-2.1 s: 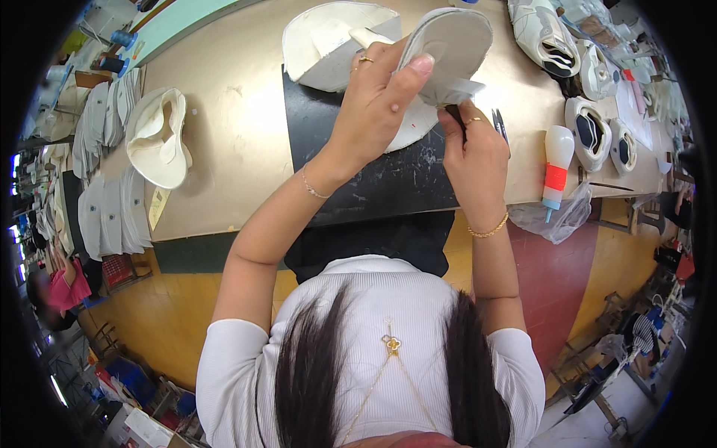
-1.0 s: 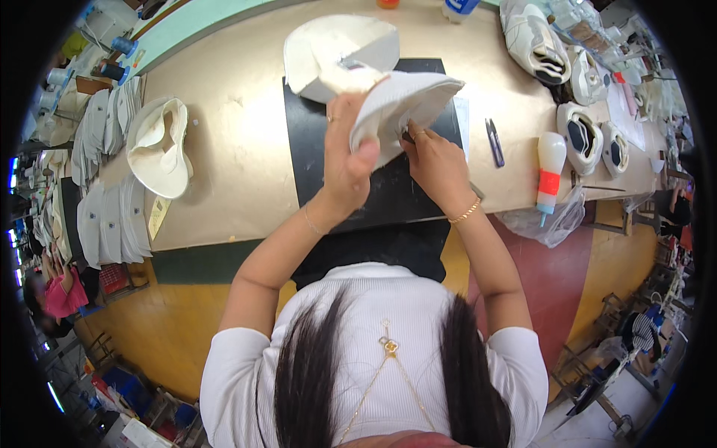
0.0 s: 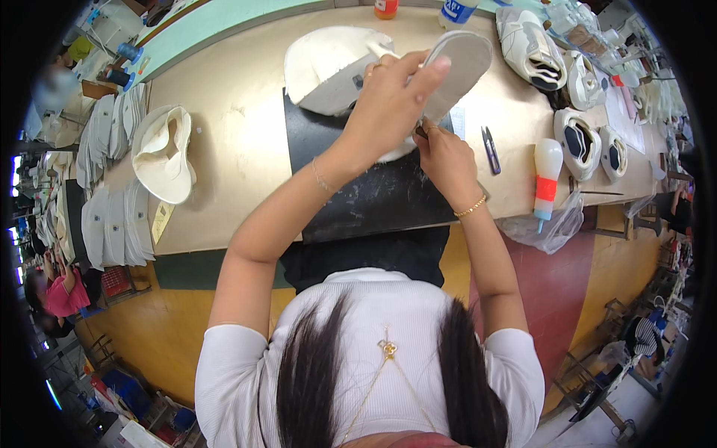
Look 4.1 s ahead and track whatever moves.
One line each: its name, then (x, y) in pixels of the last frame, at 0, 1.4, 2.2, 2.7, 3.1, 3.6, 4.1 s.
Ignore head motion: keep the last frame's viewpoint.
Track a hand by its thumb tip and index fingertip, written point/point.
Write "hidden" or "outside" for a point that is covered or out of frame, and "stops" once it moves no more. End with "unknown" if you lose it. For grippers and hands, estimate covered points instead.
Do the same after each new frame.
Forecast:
white and grey shoe upper: (443, 81) (386, 122) (376, 120) (394, 99) (402, 98) (395, 100) (381, 114)
hammer with cloth-wrapped head: (423, 130) (408, 147) (453, 168) (449, 175) (449, 175) (449, 175) (435, 154)
left hand: (442, 68)/(428, 69) (357, 159)/(367, 111) (344, 114)/(352, 99) (380, 99)/(373, 85) (388, 111)/(376, 91) (372, 104)/(368, 90) (352, 103)/(357, 95)
right hand: (419, 133)/(424, 120) (406, 148)/(410, 128) (449, 172)/(451, 145) (377, 168)/(375, 158) (374, 167)/(372, 160) (370, 161)/(373, 157) (432, 130)/(433, 129)

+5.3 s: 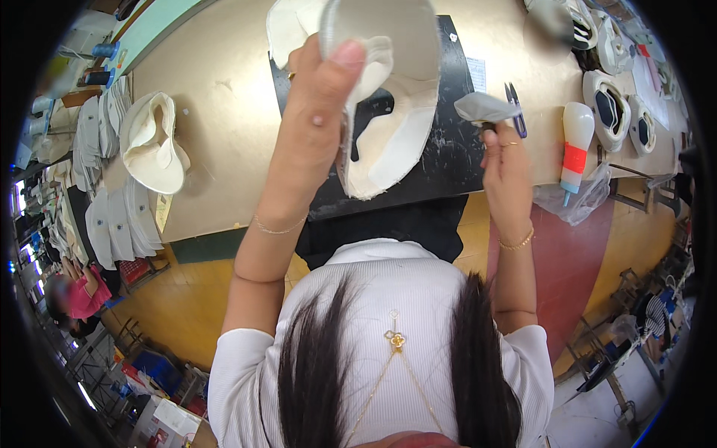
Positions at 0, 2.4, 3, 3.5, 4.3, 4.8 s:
white and grey shoe upper: (387, 95) (401, 128) (428, 100) (424, 91) (304, 128) (271, 167)
hammer with cloth-wrapped head: (488, 123) (421, 152) (428, 113) (447, 88) (471, 139) (471, 139)
left hand: (338, 50)/(360, 45) (410, 189)/(376, 92) (490, 41)/(444, 25) (492, 15)/(452, 13) (187, 250)/(191, 146) (180, 299)/(166, 192)
right hand: (487, 135)/(488, 116) (427, 155)/(420, 123) (434, 119)/(433, 93) (436, 103)/(437, 77) (387, 122)/(378, 113) (444, 100)/(374, 95)

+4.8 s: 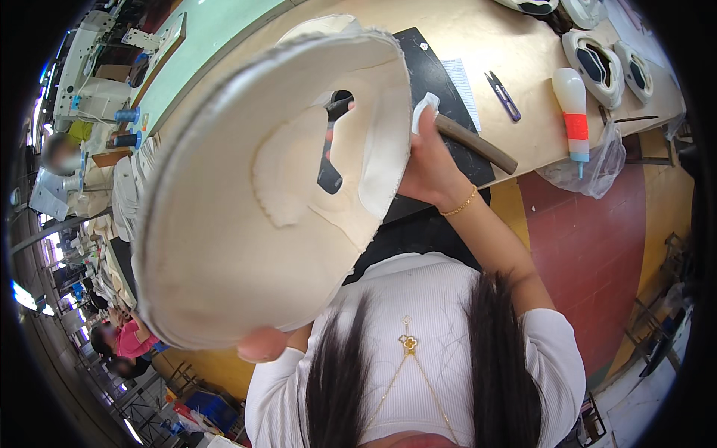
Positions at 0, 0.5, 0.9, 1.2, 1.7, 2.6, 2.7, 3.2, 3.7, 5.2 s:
white and grey shoe upper: (274, 190) (307, 198) (277, 189) (287, 177) (330, 153) outside outside outside outside outside
left hand: (208, 296)/(197, 219) (208, 307)/(192, 228) (202, 304)/(188, 226) (164, 249)/(174, 184) (223, 226)/(248, 148) (244, 137)/(300, 99) (250, 144)/(294, 109) (286, 132)/(295, 116) (288, 131)/(292, 118) (252, 131)/(258, 118)
right hand: (413, 106)/(357, 118) (437, 87)/(368, 110) (435, 96)/(359, 106) (460, 128)/(360, 139) (484, 112)/(414, 123) (550, 21)/(566, 4) (531, 14)/outside (522, 16)/outside (528, 21)/(530, 2) unknown

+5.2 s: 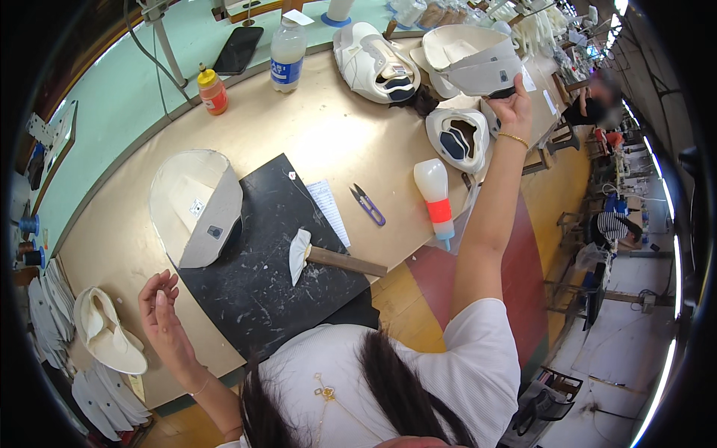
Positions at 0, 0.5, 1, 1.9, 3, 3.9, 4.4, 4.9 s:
white and grey shoe upper: (473, 62) (472, 60) (472, 59) (320, 242) (321, 258) (331, 260) (325, 259) (320, 257)
left hand: (158, 294)/(158, 276) (158, 297)/(158, 279) (158, 300)/(156, 280) (309, 262)/(315, 231) (329, 285)/(334, 248) (336, 273)/(343, 245) (327, 277)/(333, 240) (321, 278)/(328, 248)
right hand: (517, 72)/(504, 65) (520, 72)/(505, 64) (521, 73)/(508, 64) (399, 122)/(403, 108) (283, 140)/(283, 143) (195, 239)/(205, 224) (253, 99)/(248, 99) (388, 106)/(387, 80)

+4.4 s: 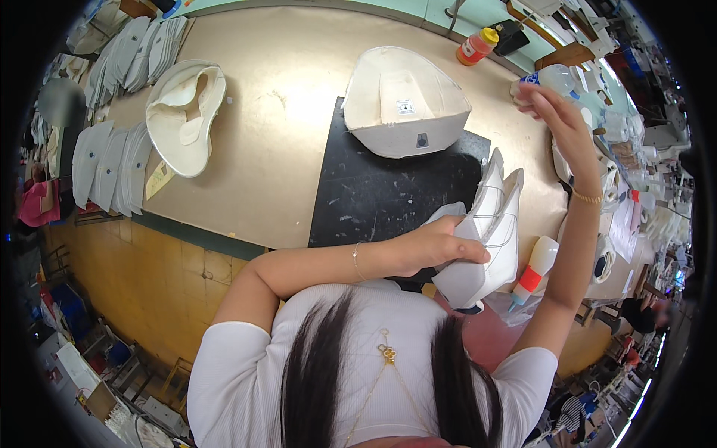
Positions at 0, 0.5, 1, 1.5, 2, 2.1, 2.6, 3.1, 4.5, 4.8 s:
white and grey shoe upper: (482, 241) (486, 237) (487, 234) (481, 233) (479, 232) (479, 233) (480, 231) (481, 229) (491, 236) (508, 240)
nested stack of white shoe uppers: (563, 162) (574, 141) (617, 164) (603, 234) (606, 242) (608, 243) (615, 245) (577, 171) stops
white and grey shoe upper: (608, 185) (608, 185) (608, 185) (608, 185) (608, 185) (608, 185) (608, 185) (608, 185) (613, 271) (613, 264)
left hand: (486, 255)/(488, 233) (484, 252)/(486, 235) (478, 248)/(480, 228) (464, 238)/(469, 215) stops
right hand: (534, 97)/(520, 89) (555, 179)/(571, 163) (617, 191)/(621, 185) (634, 268)/(628, 251) (638, 275)/(633, 255) (638, 276)/(633, 255) (638, 260)/(631, 242) (545, 166)/(562, 161) (643, 332)/(647, 309) (642, 324)/(647, 298)

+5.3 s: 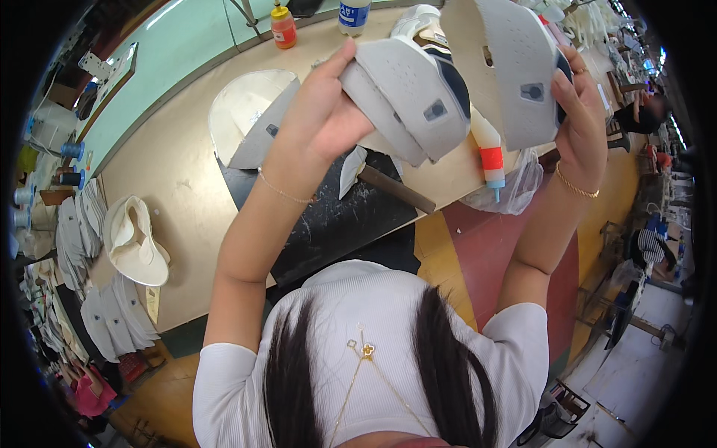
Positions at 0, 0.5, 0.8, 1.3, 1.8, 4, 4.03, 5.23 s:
white and grey shoe upper: (406, 95) (385, 83) (386, 82) (377, 82) (366, 90) (447, 153) (449, 154) (342, 174)
white and grey shoe upper: (510, 69) (494, 71) (493, 73) (543, 69) (495, 30) stops
nested shoe uppers with navy heels: (518, 98) (518, 98) (518, 98) (518, 98) (520, 99) (556, 83) (555, 82) (549, 87)
left hand: (349, 41)/(388, 47) (307, 37)/(339, 29) (308, 39)/(340, 28) (299, 47)/(328, 32) (290, 53)/(323, 41) (405, 84)/(442, 91) (409, 84)/(445, 92) (287, 142)/(317, 133)
right hand: (556, 72)/(546, 48) (519, 44)/(519, 26) (524, 35)/(525, 22) (543, 53)/(564, 53) (504, 93)/(521, 89) (620, 99)/(606, 87) (621, 99)/(607, 87) (613, 97)/(602, 87)

